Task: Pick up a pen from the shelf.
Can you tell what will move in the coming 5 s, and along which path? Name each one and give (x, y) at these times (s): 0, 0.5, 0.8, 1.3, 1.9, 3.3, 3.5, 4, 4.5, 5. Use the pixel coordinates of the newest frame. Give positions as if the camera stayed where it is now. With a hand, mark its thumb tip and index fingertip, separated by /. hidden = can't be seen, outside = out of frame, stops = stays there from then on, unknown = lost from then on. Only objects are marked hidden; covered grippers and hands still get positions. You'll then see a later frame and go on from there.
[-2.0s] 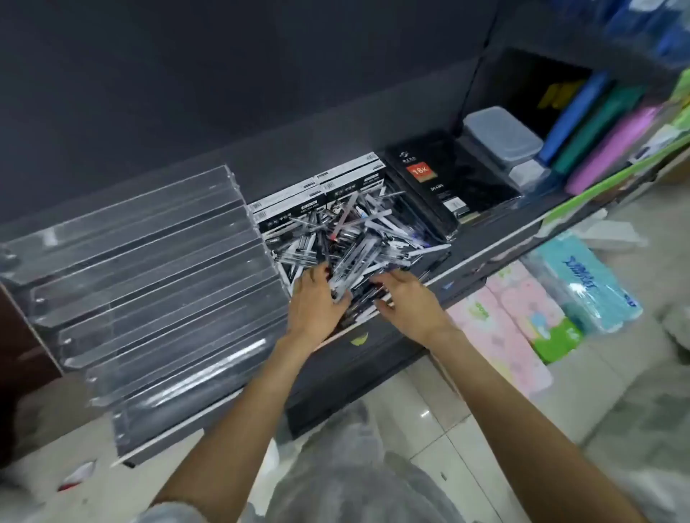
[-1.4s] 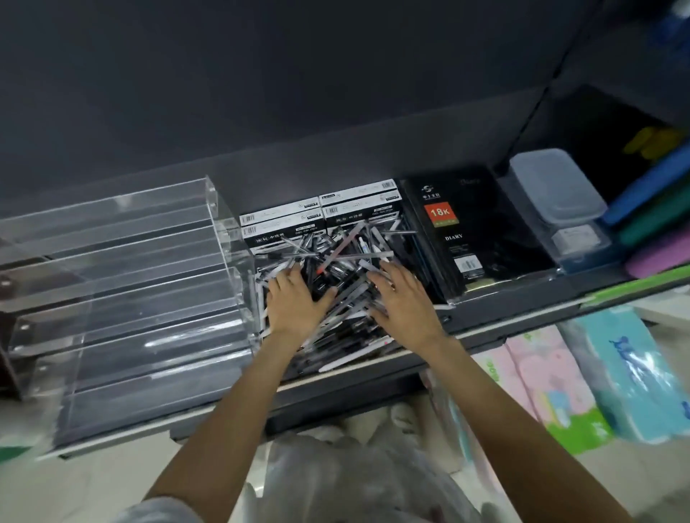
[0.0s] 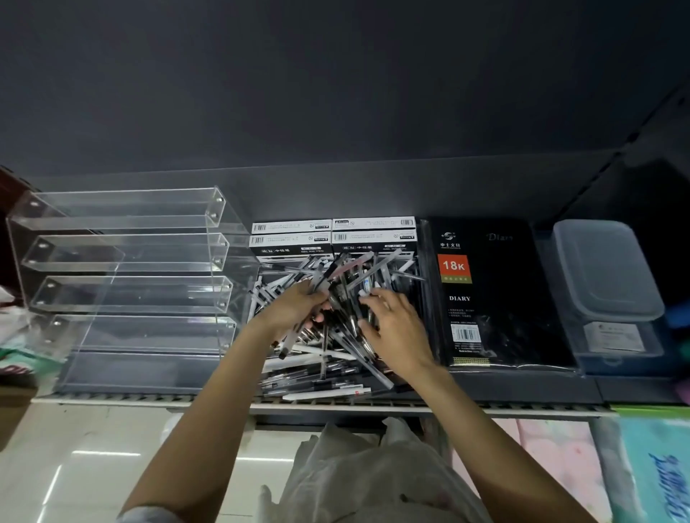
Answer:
bunch of black and frosted pens: (305, 313) (315, 295) (307, 283) (309, 271) (338, 278) (332, 275) (335, 275) (336, 284) (365, 311) (386, 322)
left hand: (328, 291)/(331, 297) (331, 297)/(327, 301) (293, 299)/(282, 313) (320, 264)/(328, 280) (353, 263)/(365, 257) (328, 248)/(335, 231) (330, 253)/(336, 235) (331, 259)/(334, 241) (377, 300)/(383, 274) (398, 297)/(409, 288)
right hand: (358, 316)/(359, 291) (347, 276)/(338, 258) (350, 274)/(345, 266) (352, 235)/(358, 219) (351, 247)/(356, 219) (361, 311)/(368, 301) (363, 313)/(376, 301) (365, 334)/(382, 318) (394, 278)/(392, 273) (377, 278)/(362, 258)

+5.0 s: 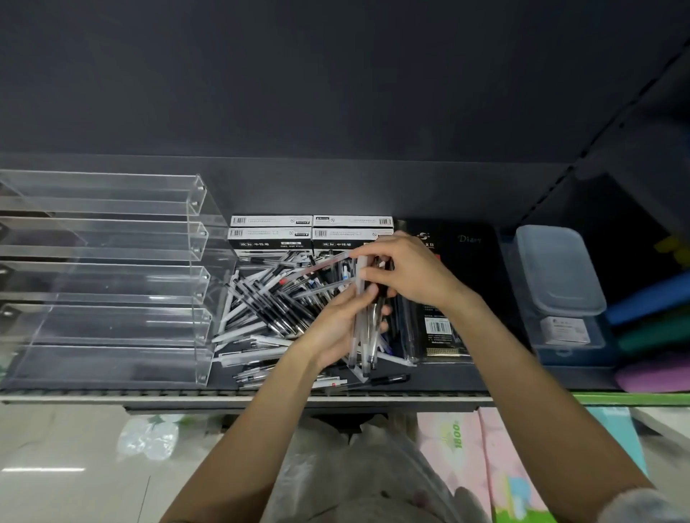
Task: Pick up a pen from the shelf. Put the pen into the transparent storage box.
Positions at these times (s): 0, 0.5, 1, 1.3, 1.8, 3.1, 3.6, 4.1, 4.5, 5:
bunch of black and frosted pens: (367, 313) (262, 293) (64, 265) outside outside outside (1, 232) outside outside hidden
clear pen with black grip: hidden hidden hidden (34, 170) (40, 205) stops
clear pen with black grip: hidden hidden hidden hidden hidden hidden (31, 166) (46, 193) stops
left hand: (379, 288)/(388, 280) (263, 276)/(271, 256) (78, 255)/(95, 248) outside/(1, 232) outside outside/(8, 217) (4, 211)/(17, 205) outside/(7, 206) (11, 198)/(18, 193) (59, 203)/(65, 213)
right hand: (359, 270)/(345, 250) (288, 311)/(298, 309) (113, 257)/(106, 265) (71, 173)/(77, 182) (76, 187)/(59, 197) (65, 185)/(52, 188) (61, 174)/(60, 171) (61, 185)/(69, 189) (13, 204)/(26, 199) (164, 180)/(162, 175)

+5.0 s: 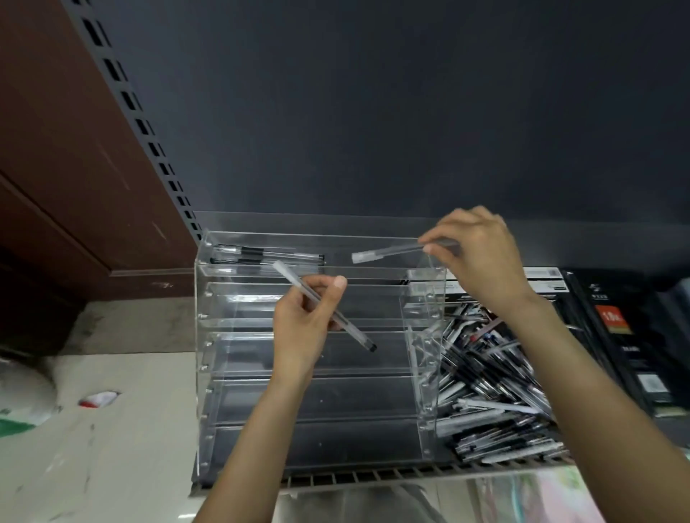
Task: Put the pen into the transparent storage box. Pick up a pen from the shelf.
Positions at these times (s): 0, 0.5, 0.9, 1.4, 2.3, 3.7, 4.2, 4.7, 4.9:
frosted translucent pen: (405, 250) (377, 269) (384, 271) (393, 273) stops
frosted translucent pen: (325, 306) (314, 293) (335, 254) (389, 246) (394, 269) stops
left hand: (339, 277)/(338, 286) (326, 273)/(331, 277) (354, 242)/(359, 235) (356, 247)/(359, 241) (396, 253)/(396, 237) (488, 413)/(483, 377) (483, 395)/(471, 358) (476, 389)/(477, 359) (463, 376)/(475, 355)
right hand: (427, 248)/(424, 242) (405, 262)/(389, 263) (386, 253)/(377, 236) (416, 247)/(417, 244) (466, 260)/(442, 242) (527, 421)/(524, 386) (525, 408)/(523, 379) (519, 404)/(524, 382) (512, 405)/(516, 382)

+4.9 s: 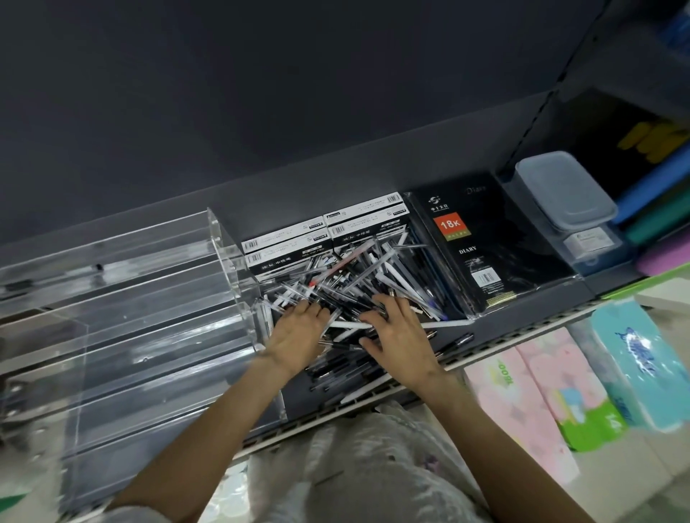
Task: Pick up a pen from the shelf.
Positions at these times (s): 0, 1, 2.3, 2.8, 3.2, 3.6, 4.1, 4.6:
frosted translucent pen: hidden hidden (372, 281) (387, 208) (363, 257) (336, 261) (349, 268) (368, 288)
white pen with red mark: hidden (359, 252) (376, 297) (351, 278) (353, 263) (340, 266) (345, 271) (360, 272)
white pen with blue mark: hidden (342, 241) (367, 303) (339, 278) (342, 261) (334, 265) (337, 267) (357, 270)
left hand: (315, 329)/(327, 306) (364, 239)/(377, 221) (390, 318)/(408, 305) (361, 279)/(373, 261) (364, 256)/(374, 238) (364, 257)/(376, 259) (363, 267)/(372, 266) (370, 271)/(385, 270)
right hand: (363, 342)/(365, 319) (388, 260)/(377, 248) (371, 240)/(365, 230) (423, 250)/(430, 242) (381, 295)/(385, 289) (377, 246)/(376, 242) (424, 180)/(416, 194) (376, 265)/(377, 271)

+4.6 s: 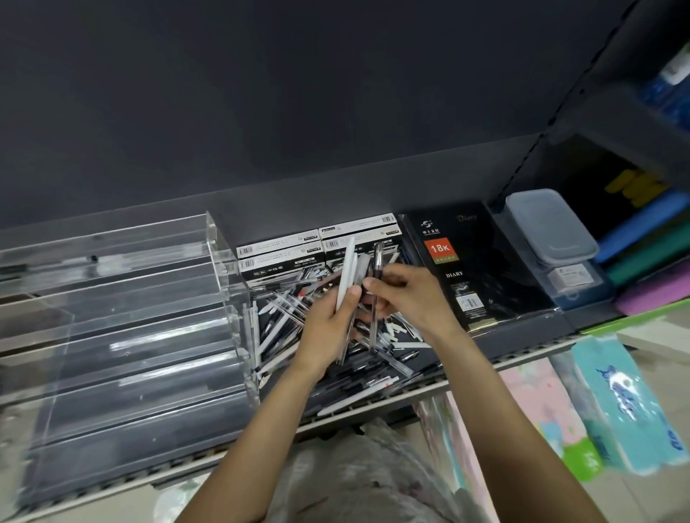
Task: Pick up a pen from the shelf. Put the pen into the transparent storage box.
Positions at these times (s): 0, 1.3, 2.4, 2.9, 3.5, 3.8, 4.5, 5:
clear pen with black grip: hidden (119, 327) (33, 267) stops
clear pen with black grip: hidden (132, 331) (24, 347) outside (51, 252) (36, 262) stops
frosted translucent pen: (354, 302) (119, 346) outside outside outside outside (143, 227) (164, 246)
white pen with red mark: (347, 286) (105, 357) outside outside outside outside (15, 329) (54, 312)
white pen with blue mark: (344, 284) (81, 360) outside outside outside outside outside (23, 325)
left hand: (357, 286)/(371, 286) (108, 330)/(124, 316) outside outside outside outside outside/(45, 286) (58, 298)/(67, 302)
right hand: (363, 280)/(364, 286) (162, 331)/(156, 328) (57, 255)/(61, 254) outside (50, 243)/(56, 241) (18, 260)/(19, 260) (166, 227)/(167, 221) (176, 236)/(177, 239)

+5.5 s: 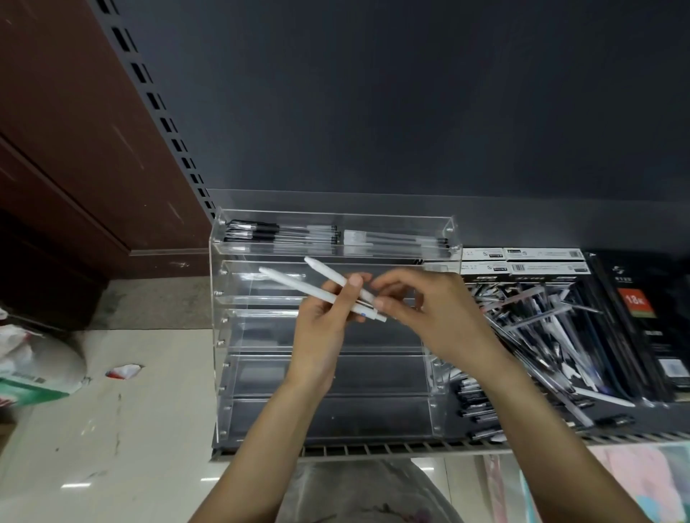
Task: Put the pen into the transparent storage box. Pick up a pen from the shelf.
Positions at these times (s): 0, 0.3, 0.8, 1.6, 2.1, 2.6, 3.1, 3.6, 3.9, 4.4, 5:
white pen with red mark: (350, 284) (394, 278) (393, 301) (399, 302) stops
white pen with blue mark: (322, 294) (290, 300) (294, 306) (392, 287) (397, 295) (407, 288) stops
bunch of black and white pens: hidden hidden hidden hidden hidden hidden (504, 389) (504, 389) (504, 389) (501, 361) (542, 321)
left hand: (358, 276)/(373, 278) (327, 285)/(316, 273) (322, 291)/(325, 290) (353, 281)/(356, 278) (361, 286)/(363, 282) (383, 286)/(387, 278) (526, 417)/(515, 370) (506, 393)/(494, 361) (502, 386)/(486, 360) (500, 358)/(491, 344) (566, 328)/(571, 336)
right hand: (371, 303)/(367, 291) (415, 281)/(411, 276) (419, 283)/(407, 289) (436, 296)/(435, 295) (456, 299)/(440, 297) (491, 312)/(476, 286) (562, 436)/(556, 401) (551, 413)/(541, 383) (543, 402)/(531, 373) (551, 381)/(541, 367) (593, 309)/(581, 297)

